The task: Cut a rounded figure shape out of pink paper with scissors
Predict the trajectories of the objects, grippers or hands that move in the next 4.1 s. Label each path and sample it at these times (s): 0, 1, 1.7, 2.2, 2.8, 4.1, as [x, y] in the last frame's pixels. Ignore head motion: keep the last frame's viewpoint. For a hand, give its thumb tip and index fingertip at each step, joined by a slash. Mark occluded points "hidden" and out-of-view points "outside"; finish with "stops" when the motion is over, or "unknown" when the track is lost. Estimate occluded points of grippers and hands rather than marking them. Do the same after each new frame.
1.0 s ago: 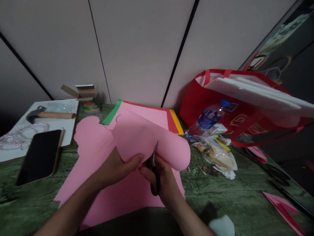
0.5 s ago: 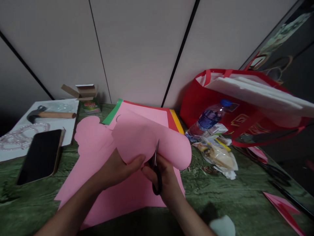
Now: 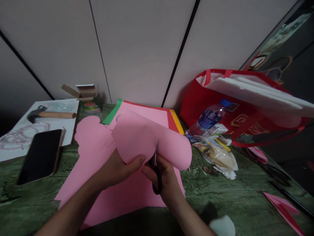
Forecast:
left hand: [142, 156]/[137, 166] [140, 156]/[141, 159] [140, 154]/[139, 154] [140, 150]/[136, 159] [147, 148]/[147, 168] [146, 152]/[143, 151]

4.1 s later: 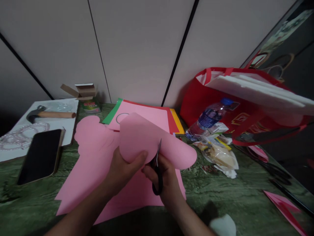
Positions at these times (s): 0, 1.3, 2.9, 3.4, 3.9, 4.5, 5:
left hand: [146, 152]/[143, 151] [143, 147]/[141, 146] [147, 149]/[145, 154] [149, 153]/[148, 163] [149, 153]/[148, 157] [148, 152]/[147, 159] [147, 150]/[147, 150]

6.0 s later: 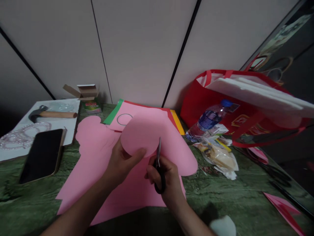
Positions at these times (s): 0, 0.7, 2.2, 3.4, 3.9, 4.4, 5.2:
pink paper sheet with rounded outline: [157, 136] [157, 136] [167, 142] [169, 142] [172, 143] [174, 146] [182, 158]
left hand: [145, 147]/[140, 136] [143, 147]/[138, 139] [148, 150]/[148, 145] [148, 149]/[146, 146] [147, 148]/[144, 144] [145, 146]/[143, 146] [149, 151]/[148, 142]
right hand: [145, 165]/[150, 170] [145, 167]/[150, 170] [142, 168]/[149, 167] [143, 165]/[150, 168] [145, 165]/[150, 170] [143, 166]/[147, 171] [140, 171]/[149, 167]

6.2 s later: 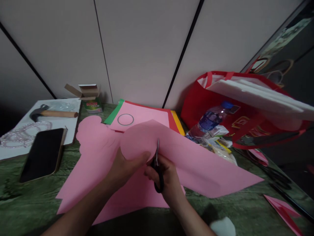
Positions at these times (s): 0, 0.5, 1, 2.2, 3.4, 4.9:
left hand: [149, 152]/[148, 153] [150, 151]/[149, 156] [148, 150]/[146, 155] [149, 151]/[143, 144] [150, 151]/[148, 147] [149, 150]/[143, 161]

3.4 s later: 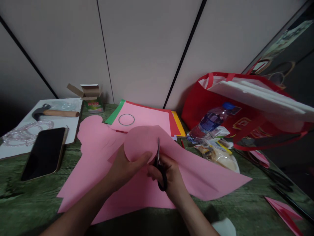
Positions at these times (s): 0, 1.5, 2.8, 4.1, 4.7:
left hand: [151, 150]/[149, 147] [150, 149]/[145, 161] [152, 155]/[150, 152] stops
right hand: [144, 167]/[151, 170] [146, 167]/[149, 169] [147, 173]/[153, 168] [148, 167]/[154, 168] [147, 168]/[153, 167]

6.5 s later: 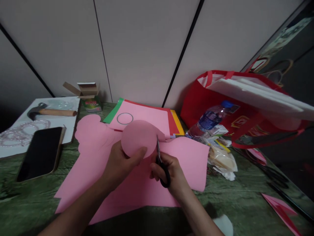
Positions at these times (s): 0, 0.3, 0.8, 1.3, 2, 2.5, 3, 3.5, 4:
pink paper sheet with rounded outline: [173, 151] [171, 152] [177, 156] [176, 155] [174, 153] [173, 151] [171, 152] [175, 154] [174, 154]
left hand: [145, 148]/[140, 155] [144, 144]/[140, 161] [152, 153]/[147, 151] [151, 152]/[146, 150] [150, 151]/[147, 153] [148, 150]/[145, 151] [144, 146]/[140, 160] [153, 154]/[152, 149] [151, 155]/[150, 151]
right hand: [148, 163]/[153, 167] [145, 167]/[150, 169] [144, 169]/[153, 166] [144, 167]/[151, 167] [147, 164]/[153, 168] [147, 164]/[152, 167] stops

